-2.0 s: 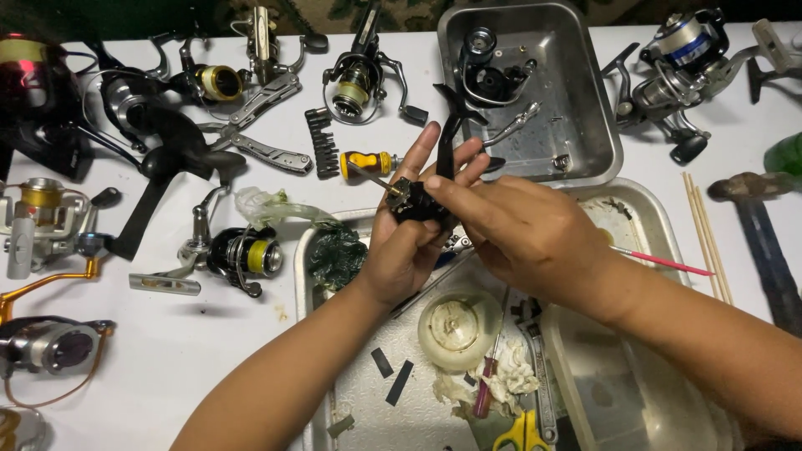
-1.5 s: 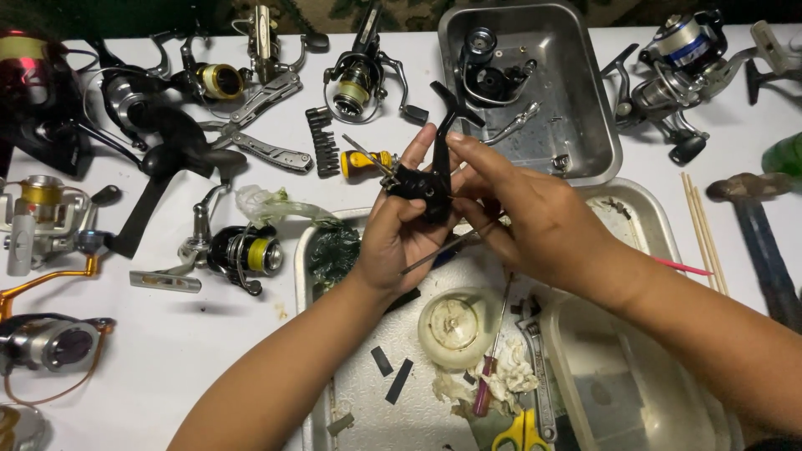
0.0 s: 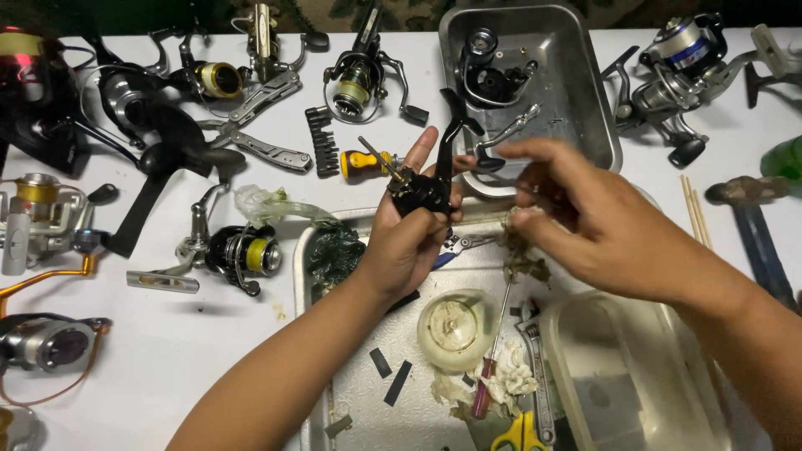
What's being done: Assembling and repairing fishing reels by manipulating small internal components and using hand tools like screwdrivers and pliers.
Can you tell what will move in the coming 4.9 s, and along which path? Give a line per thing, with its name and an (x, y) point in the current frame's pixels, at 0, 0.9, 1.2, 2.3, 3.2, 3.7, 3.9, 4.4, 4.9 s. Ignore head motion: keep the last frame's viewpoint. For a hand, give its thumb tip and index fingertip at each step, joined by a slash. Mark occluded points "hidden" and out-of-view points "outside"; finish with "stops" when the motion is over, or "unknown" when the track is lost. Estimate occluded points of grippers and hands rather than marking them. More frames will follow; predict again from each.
black fishing reel body: (425, 192) (417, 192) (416, 191) (417, 191) (413, 188) stops
long screwdriver with dark red handle: (520, 188) (512, 216) (516, 215) (507, 204) (503, 205) (523, 205) (541, 207) stops
right hand: (514, 218)/(497, 159) (544, 214)/(529, 220) (546, 210)/(527, 218) (532, 205)/(530, 212) (532, 199)/(544, 219) (619, 213)/(560, 196) (600, 221)/(572, 198) (599, 216)/(589, 213) (586, 219)/(580, 213)

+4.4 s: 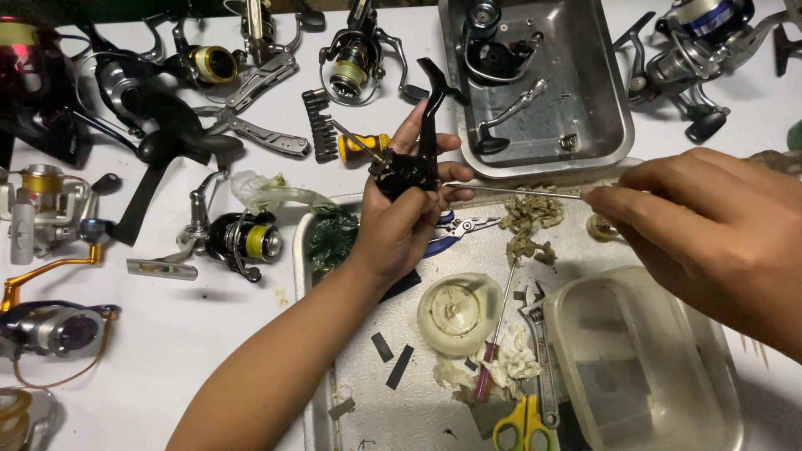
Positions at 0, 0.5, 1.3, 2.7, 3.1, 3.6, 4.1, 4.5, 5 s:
black fishing reel body: (409, 170) (409, 170) (407, 164) (405, 168) (405, 172) (419, 192) (417, 198) (423, 206) (428, 213)
long screwdriver with dark red handle: (555, 194) (549, 193) (558, 199) (556, 198) (557, 200) (568, 227) (566, 237) (559, 241) (553, 247)
left hand: (439, 195)/(425, 106) (441, 194)/(423, 104) (439, 186)/(419, 100) (436, 186)/(414, 95) (434, 189)/(414, 96) (448, 207)/(435, 111) (450, 211)/(431, 113) (461, 215)/(436, 118) (469, 226)/(456, 132)
right hand: (607, 198)/(596, 196) (592, 202)/(586, 196) (608, 232)/(599, 196) (600, 213)/(605, 189) (594, 214)/(599, 193) (605, 252)/(619, 226) (605, 260)/(622, 235) (601, 266)/(578, 248) (599, 258)/(552, 249)

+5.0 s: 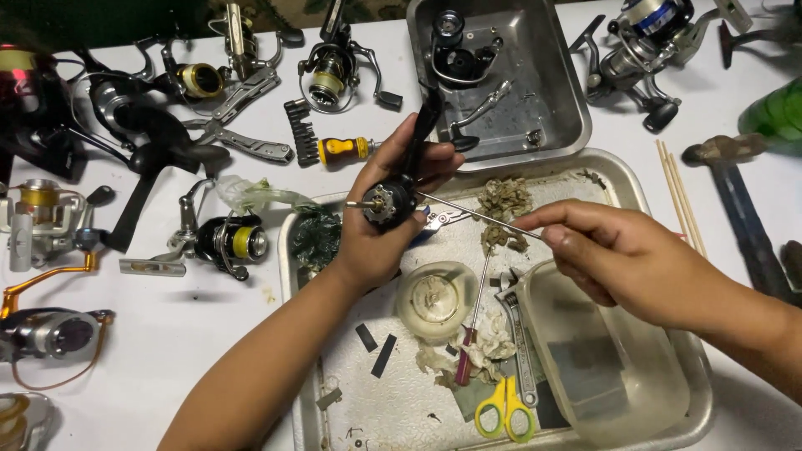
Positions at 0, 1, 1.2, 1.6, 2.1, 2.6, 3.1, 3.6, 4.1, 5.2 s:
black fishing reel body: (392, 198) (395, 201) (388, 195) (391, 202) (394, 205) (393, 205) (385, 202) (388, 202) (398, 210) (400, 219)
long screwdriver with dark red handle: (514, 228) (498, 230) (512, 227) (494, 225) (495, 220) (504, 220) (489, 221) (499, 231) (492, 238) (491, 221)
left hand: (429, 207)/(413, 124) (430, 212)/(418, 126) (422, 206)/(407, 118) (424, 217)/(410, 125) (429, 216)/(410, 125) (429, 215)/(410, 125) (419, 212)/(402, 126) (419, 214)/(405, 126) (433, 225)/(421, 131) (437, 230)/(409, 130)
right hand: (554, 234)/(514, 231) (542, 249)/(511, 232) (542, 246)/(515, 225) (537, 256)/(506, 226) (569, 233)/(510, 223) (537, 227)/(505, 215) (528, 244)/(501, 221) (508, 251)/(483, 226) (513, 254)/(485, 235) (564, 230)/(508, 216)

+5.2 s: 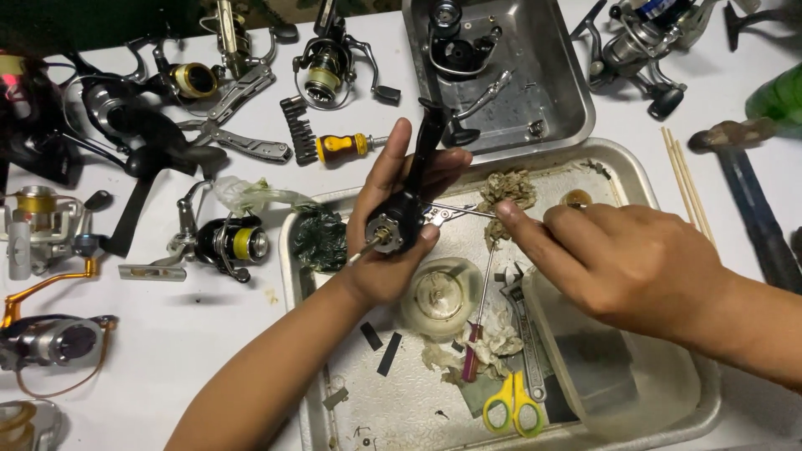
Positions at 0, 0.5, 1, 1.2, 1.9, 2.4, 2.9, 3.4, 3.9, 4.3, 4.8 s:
black fishing reel body: (397, 217) (404, 202) (360, 149) (360, 147) (371, 151) (390, 158) (392, 156) (395, 152) (390, 152) (383, 150) (377, 146)
long screwdriver with dark red handle: (491, 215) (516, 205) (526, 74) (521, 79) (519, 68) (604, 14) hidden hidden hidden (426, 181) (420, 200)
left hand: (435, 227)/(405, 125) (441, 206)/(407, 116) (379, 161)/(360, 95) (366, 153)/(364, 94) (324, 134)/(378, 93) (369, 144)/(393, 98) (373, 144)/(395, 101) (375, 143)/(393, 102) (380, 146)/(384, 98) (383, 152)/(371, 97) (383, 157)/(368, 96)
right hand: (566, 223)/(509, 210) (548, 224)/(521, 207) (544, 81)/(543, 78) (538, 86)/(551, 81) (533, 90)/(538, 81) (518, 89)/(511, 48) (411, 200)/(401, 184) (406, 196)/(399, 179) (407, 189)/(406, 178) stops

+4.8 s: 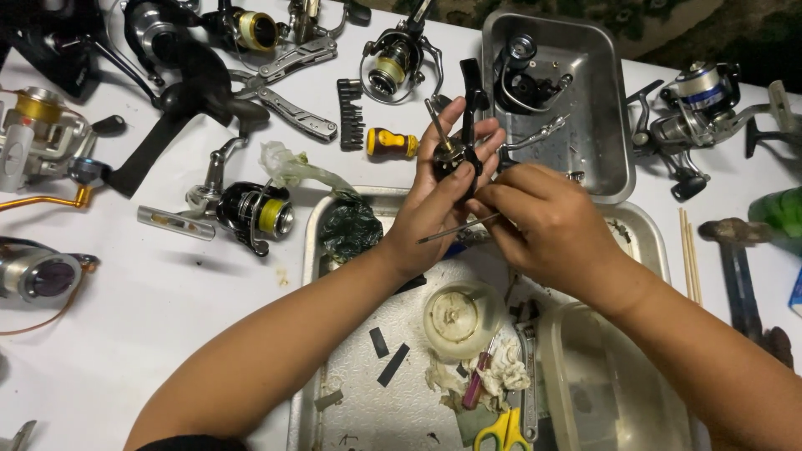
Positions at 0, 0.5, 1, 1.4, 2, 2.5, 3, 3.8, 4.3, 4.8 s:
long screwdriver with dark red handle: (485, 220) (504, 202) (674, 191) (682, 179) (600, 230) (595, 233) (588, 236) (598, 244) (593, 244) (590, 237)
left hand: (468, 169)/(460, 105) (454, 152)/(469, 114) (481, 164)/(507, 148) (498, 167)/(500, 144) (487, 168)/(483, 185) (492, 173)/(487, 193) (494, 178)/(482, 187) (495, 174)/(477, 184) (497, 176)/(479, 184) (463, 147)/(475, 182)
right hand: (474, 205)/(478, 196) (498, 207)/(493, 200) (673, 239)/(679, 160) (687, 233)/(671, 181) (640, 243)/(628, 234) (620, 242)/(623, 233) (612, 244)/(617, 237) (627, 250)/(633, 242) (633, 259)/(630, 242) (632, 262)/(647, 229)

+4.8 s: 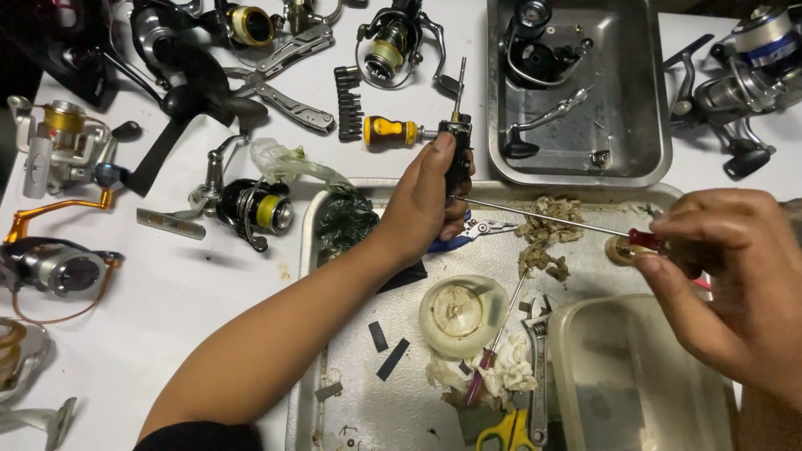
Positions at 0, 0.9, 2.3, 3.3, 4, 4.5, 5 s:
black fishing reel body: (456, 150) (457, 152) (461, 155) (471, 171) (416, 151) (424, 154) (444, 171)
long screwdriver with dark red handle: (597, 229) (601, 228) (571, 261) (564, 270) (599, 123) (593, 124) (604, 241)
left hand: (445, 134)/(467, 171) (448, 137)/(466, 176) (447, 144)/(460, 175) (455, 170)/(475, 190) (383, 125)/(441, 165) (390, 129)/(448, 166) (424, 152)/(470, 182)
right hand: (647, 258)/(664, 220) (660, 248)/(685, 224) (612, 270)/(575, 264) (614, 275)/(570, 291) (614, 137)/(604, 124) (596, 133)/(615, 107) (533, 190)/(518, 184)

